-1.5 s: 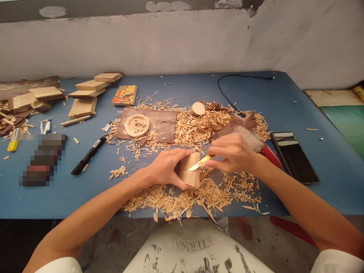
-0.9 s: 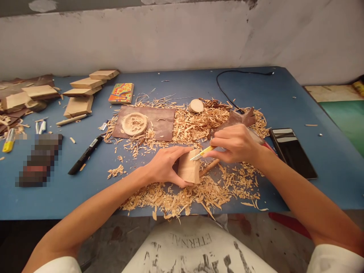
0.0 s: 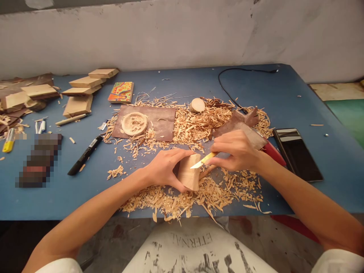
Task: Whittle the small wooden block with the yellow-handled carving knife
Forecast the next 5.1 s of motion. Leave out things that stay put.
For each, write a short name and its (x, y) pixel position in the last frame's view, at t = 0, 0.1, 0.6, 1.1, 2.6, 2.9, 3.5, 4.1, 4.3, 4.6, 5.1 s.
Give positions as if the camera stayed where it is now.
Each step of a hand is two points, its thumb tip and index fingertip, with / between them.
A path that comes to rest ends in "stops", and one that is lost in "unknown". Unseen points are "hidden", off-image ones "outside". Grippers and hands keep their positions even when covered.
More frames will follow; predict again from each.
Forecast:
small wooden block: (189, 172) (189, 172) (190, 172) (190, 173) (190, 171) (190, 169) (187, 154) (191, 165) (188, 166) (186, 162) (188, 166)
yellow-handled carving knife: (206, 159) (205, 160) (206, 157) (217, 136) (209, 154) (221, 138) (207, 150) (203, 152) (202, 155) stops
left hand: (187, 190)/(195, 155) (187, 190)/(194, 155) (187, 188)/(194, 155) (186, 190)/(194, 155) (187, 187)/(194, 155) (188, 186)/(193, 151) (194, 171)/(184, 138) (194, 190)/(196, 145) (195, 190)/(194, 146) (193, 185)/(191, 144) (194, 189)/(193, 152)
right hand: (205, 164)/(216, 156) (203, 167)/(213, 158) (205, 163)/(216, 154) (216, 142)/(229, 138) (207, 160)/(220, 152) (212, 147)/(225, 142) (197, 155)/(198, 154) (205, 154)/(194, 153) (202, 158)/(194, 152) (201, 157)/(200, 157) (200, 160)/(206, 158)

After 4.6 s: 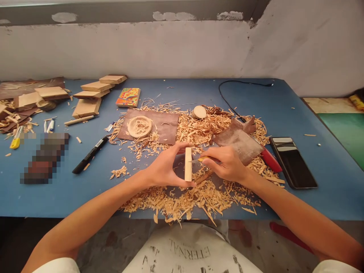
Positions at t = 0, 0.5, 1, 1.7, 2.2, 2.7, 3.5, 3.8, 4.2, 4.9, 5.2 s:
small wooden block: (188, 165) (190, 169) (191, 170) (191, 173) (190, 173) (191, 176) (190, 173) (190, 174) (190, 177) stops
yellow-handled carving knife: (201, 159) (202, 161) (207, 152) (203, 165) (205, 161) (214, 139) (202, 162) (203, 158) (216, 142) (204, 163) (205, 164)
left hand: (194, 187)/(193, 148) (195, 191)/(195, 155) (192, 191)/(196, 155) (191, 195)/(195, 157) (191, 193)/(196, 158) (191, 196)/(197, 160) (192, 196)/(196, 160) (192, 196)/(195, 160) (191, 200)/(197, 163) stops
right hand: (202, 160)/(201, 161) (201, 163)/(207, 162) (208, 152)/(217, 152) (202, 168)/(210, 166) (203, 164)/(212, 162) (212, 143)/(222, 145) (199, 167)/(209, 164) (201, 163)/(209, 158) (215, 143)/(226, 151) (202, 169)/(212, 165) (203, 168)/(215, 166)

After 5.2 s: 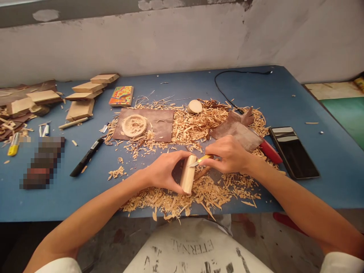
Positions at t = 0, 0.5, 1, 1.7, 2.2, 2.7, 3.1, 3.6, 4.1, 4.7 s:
yellow-handled carving knife: (202, 159) (200, 162) (202, 158) (202, 156) (197, 165) (199, 161) (206, 145) (200, 163) (201, 159) (205, 150)
right hand: (199, 164)/(212, 160) (196, 169)/(210, 163) (199, 165)/(213, 158) (198, 163)/(210, 156) (199, 167)/(202, 163) (202, 162)/(206, 157) (209, 145)/(215, 142) (202, 165)/(206, 159) (203, 161)/(207, 155) (207, 151)/(210, 148)

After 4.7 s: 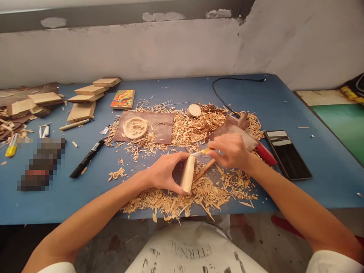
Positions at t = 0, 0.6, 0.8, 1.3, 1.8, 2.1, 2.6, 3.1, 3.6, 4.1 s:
yellow-handled carving knife: (204, 152) (200, 157) (201, 157) (211, 141) (198, 164) (199, 162) (203, 158) (214, 142) (197, 166) (199, 162)
right hand: (207, 152)/(209, 150) (202, 159)/(207, 154) (202, 160)/(207, 155) (213, 143)/(216, 142) (200, 167)/(204, 163) (200, 165)/(204, 161) (204, 161)/(212, 157) (213, 146)/(219, 144) (203, 166)/(199, 159) (208, 164)/(198, 161)

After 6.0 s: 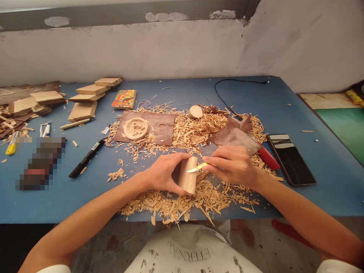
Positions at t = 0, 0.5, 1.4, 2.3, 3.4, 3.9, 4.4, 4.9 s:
yellow-handled carving knife: (201, 166) (202, 167) (212, 145) (201, 163) (201, 163) (203, 162) (200, 170) (201, 169)
right hand: (205, 167)/(205, 161) (205, 170)/(207, 164) (213, 147)/(216, 146) (202, 166)/(204, 161) (201, 166)/(201, 161) (202, 166)/(205, 160) (203, 170)/(205, 166) (202, 171)/(204, 167)

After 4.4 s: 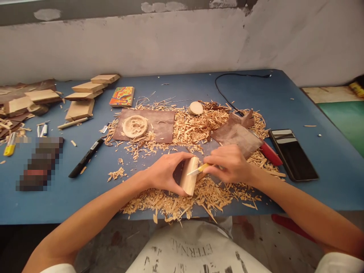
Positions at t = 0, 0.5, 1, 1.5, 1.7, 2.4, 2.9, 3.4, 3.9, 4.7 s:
yellow-handled carving knife: (202, 168) (203, 167) (206, 157) (204, 163) (202, 164) (202, 155) (211, 143) (202, 158) (204, 154) (211, 148)
right hand: (205, 168)/(207, 164) (203, 169)/(205, 164) (206, 160)/(210, 155) (206, 163)/(208, 162) (202, 168)/(204, 164) (203, 158)/(206, 155) (210, 148)/(214, 147) (201, 160)/(205, 159) (204, 158)/(207, 155) (213, 150)/(217, 149)

